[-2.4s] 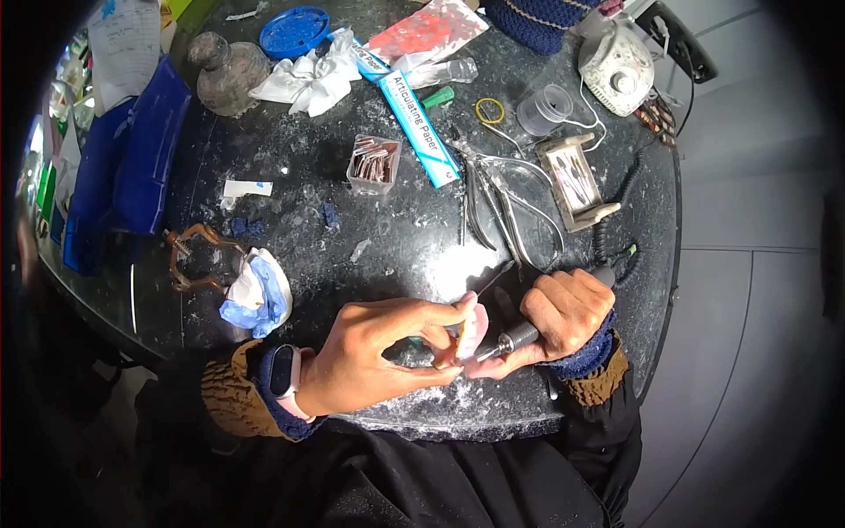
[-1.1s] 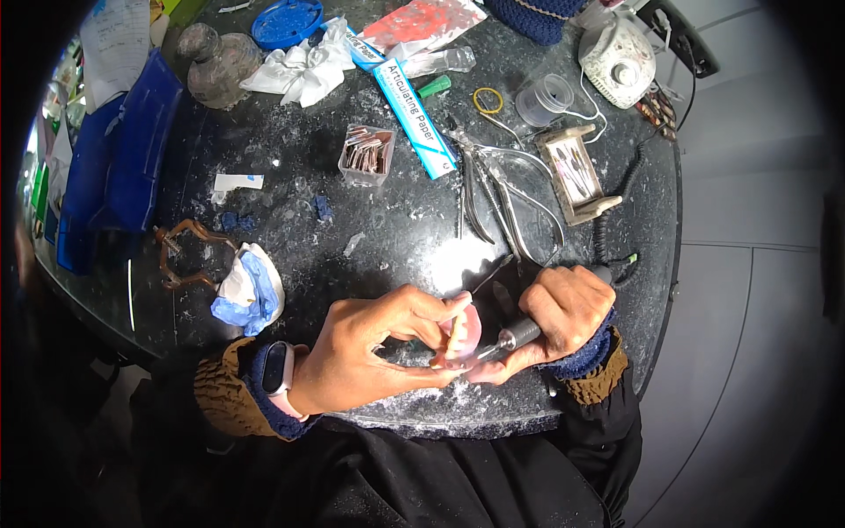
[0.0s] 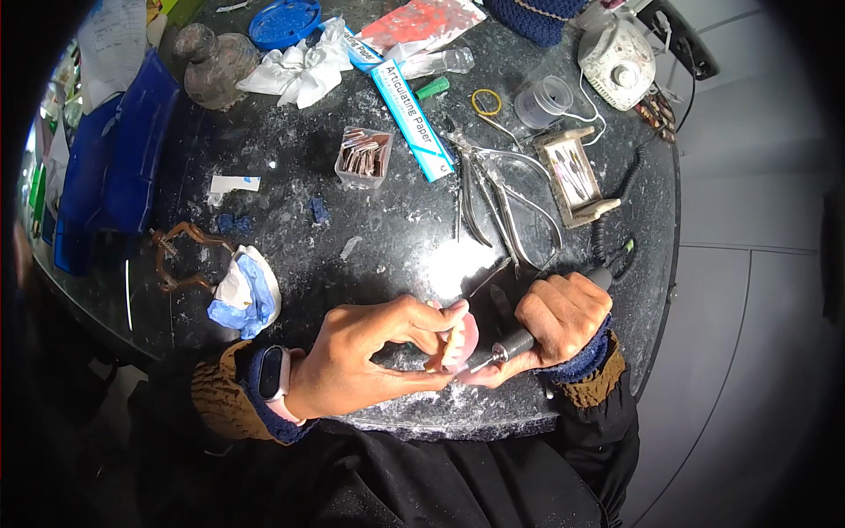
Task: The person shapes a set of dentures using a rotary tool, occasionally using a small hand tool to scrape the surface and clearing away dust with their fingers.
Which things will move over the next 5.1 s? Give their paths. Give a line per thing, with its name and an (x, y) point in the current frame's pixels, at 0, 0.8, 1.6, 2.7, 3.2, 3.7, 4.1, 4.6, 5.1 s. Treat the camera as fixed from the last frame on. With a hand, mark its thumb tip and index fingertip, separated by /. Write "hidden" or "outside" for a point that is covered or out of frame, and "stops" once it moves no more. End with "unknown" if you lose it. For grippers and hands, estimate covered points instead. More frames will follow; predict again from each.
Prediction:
pink denture: (458, 342) (461, 340) (461, 301) (452, 293) (465, 345) (466, 375) (468, 367) stops
black rotary handpiece: (535, 331) (538, 328) (634, 222) (621, 207) (632, 223) stops
flat steel scraping tool: hidden hidden (515, 330) (515, 330) (514, 321) (628, 329) (645, 379) (550, 445) (545, 447)
beige handpiece stand with bur tray: (574, 177) (574, 177) (574, 177) (604, 218) (627, 222) stops
left hand: (449, 373)/(452, 315) (451, 379)/(455, 317) (449, 343)/(446, 284) (432, 344)/(395, 298) (439, 380)/(425, 333) (434, 380)/(434, 353) (435, 386)/(438, 354) (438, 396)/(444, 363) (434, 395)/(445, 371)
right hand: (470, 375)/(526, 302) (470, 376)/(531, 306) (614, 232)/(644, 209) (621, 222)/(629, 200) (516, 338)/(533, 327) (599, 327)/(602, 324) (579, 430)/(633, 370) (501, 452)/(507, 445) (484, 451)/(492, 415)

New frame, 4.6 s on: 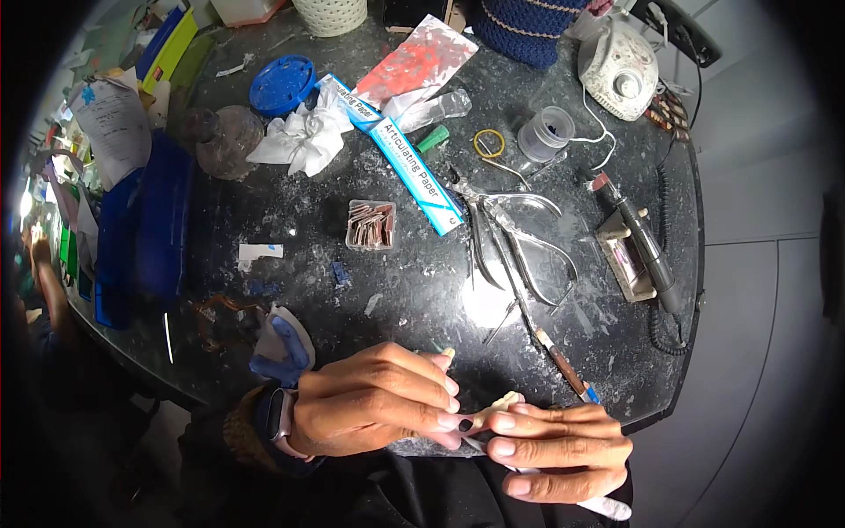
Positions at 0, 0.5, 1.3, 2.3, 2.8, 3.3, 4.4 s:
pink denture: (481, 413) (483, 414) (478, 408) (476, 396) (469, 433) (465, 441) (472, 459)
black rotary handpiece: (647, 247) (647, 247) (647, 247) (641, 237) (556, 398) (553, 401) (563, 401)
flat steel scraping tool: (549, 480) (547, 482) (554, 471) (535, 308) stops
left hand: (452, 436)/(452, 412) (450, 435)/(453, 418) (452, 425)/(452, 408) (444, 390)/(456, 367) (463, 428)/(475, 417) (467, 439)/(461, 432) (460, 448)/(468, 445)
right hand: (510, 483)/(511, 479) (496, 482)/(500, 452) (514, 464)/(524, 438) (639, 246)/(644, 184) (486, 449)/(552, 399) (482, 446)/(545, 402) (492, 450)/(544, 404)

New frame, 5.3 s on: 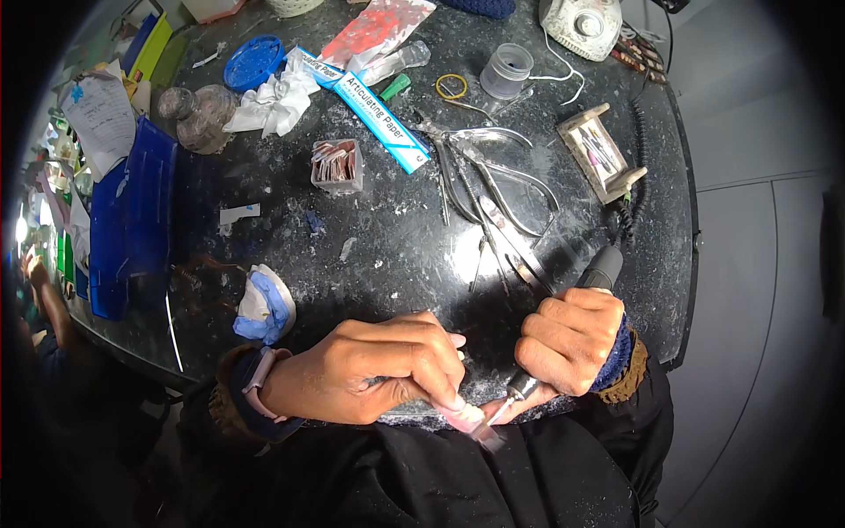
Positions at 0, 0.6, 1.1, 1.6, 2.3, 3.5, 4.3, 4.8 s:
pink denture: (459, 413) (454, 399) (454, 397) (454, 397) (457, 405) (450, 396) (448, 395) (446, 359)
left hand: (448, 393)/(444, 402) (443, 398)/(455, 389) (448, 401)/(453, 389) (447, 402)/(449, 388) (444, 401)/(456, 391) (445, 404)/(431, 394) (442, 403)/(423, 394) (447, 371)/(435, 347)
right hand: (491, 400)/(536, 347) (476, 409)/(542, 347) (474, 405)/(537, 347) (476, 405)/(543, 346) (476, 407)/(539, 349) (469, 406)/(533, 343) (471, 404)/(536, 343) (489, 369)/(486, 334)

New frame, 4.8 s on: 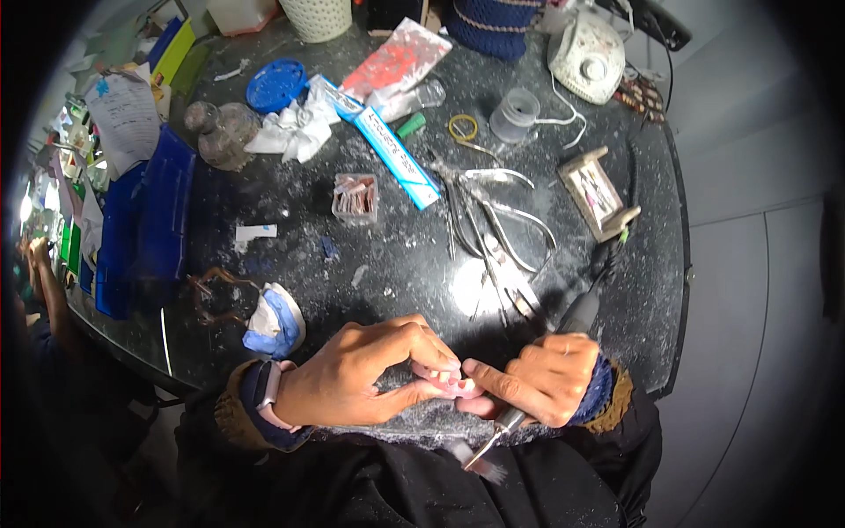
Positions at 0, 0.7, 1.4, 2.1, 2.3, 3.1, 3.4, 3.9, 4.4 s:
pink denture: (446, 380) (436, 377) (442, 389) (437, 392) (435, 395) (437, 399) stops
left hand: (446, 391)/(437, 369) (442, 392)/(452, 366) (449, 409)/(464, 373) (446, 419)/(456, 383) (443, 425)/(456, 391) (442, 431)/(457, 395) (443, 432)/(456, 396) (442, 427)/(455, 395) (443, 424)/(455, 395)
right hand: (484, 391)/(483, 359) (468, 417)/(529, 359) (475, 397)/(530, 358) (502, 389)/(530, 358) (495, 395)/(526, 362) (471, 406)/(532, 367) (480, 407)/(529, 367) (469, 409)/(529, 367) (481, 412)/(526, 369)

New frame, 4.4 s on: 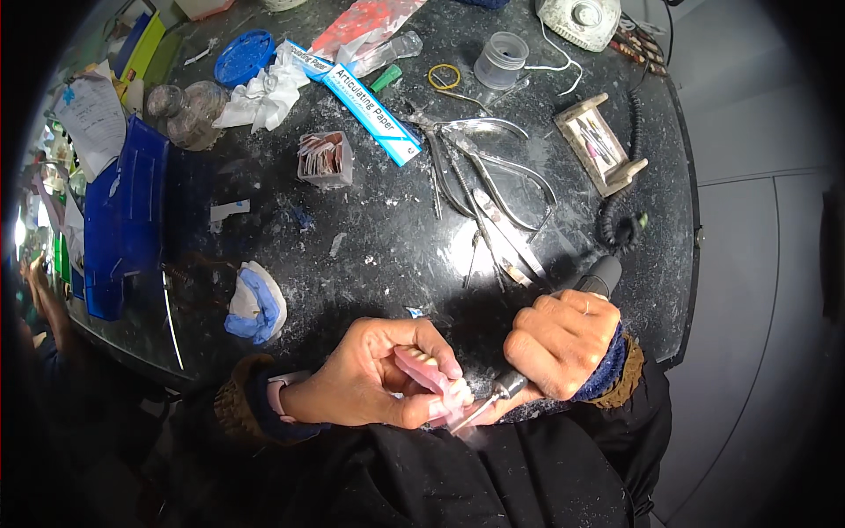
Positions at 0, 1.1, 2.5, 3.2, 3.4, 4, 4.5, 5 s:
right hand: (481, 390)/(529, 343) (465, 390)/(539, 344) (500, 378)/(532, 345) unknown

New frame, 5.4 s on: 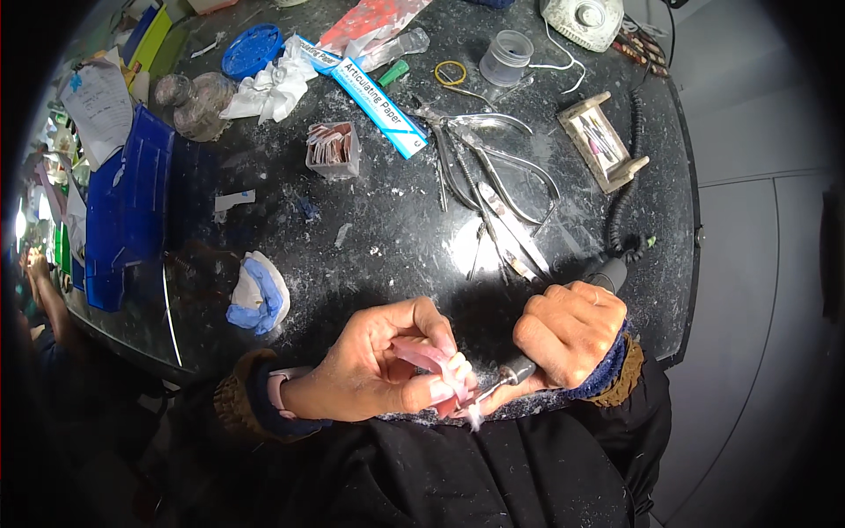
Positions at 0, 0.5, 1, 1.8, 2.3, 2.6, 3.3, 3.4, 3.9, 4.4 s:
pink denture: (440, 368) (440, 367) (439, 366) (442, 359) (440, 355) (441, 355) (431, 347) (425, 350) (428, 367) (429, 376)
black rotary handpiece: (553, 335) (555, 332) (553, 338) (541, 342) (537, 340) (538, 338) (557, 319) (560, 278) (540, 339) (538, 339)
left hand: (447, 384)/(445, 352) (448, 384)/(448, 346) (446, 382)/(444, 345) (440, 367)/(444, 330) (445, 364)/(436, 325) (447, 364)/(437, 323) (425, 353)/(439, 280) (422, 366)/(440, 286) (424, 403)/(430, 355) (431, 414)/(446, 375)
right hand: (476, 390)/(540, 336) (479, 381)/(542, 334) (475, 383)/(536, 334) (453, 403)/(535, 348) (450, 399)/(532, 343) (451, 399)/(531, 345) (513, 331)/(532, 294) (530, 288)/(537, 252) (477, 370)/(505, 331) (463, 394)/(532, 338)

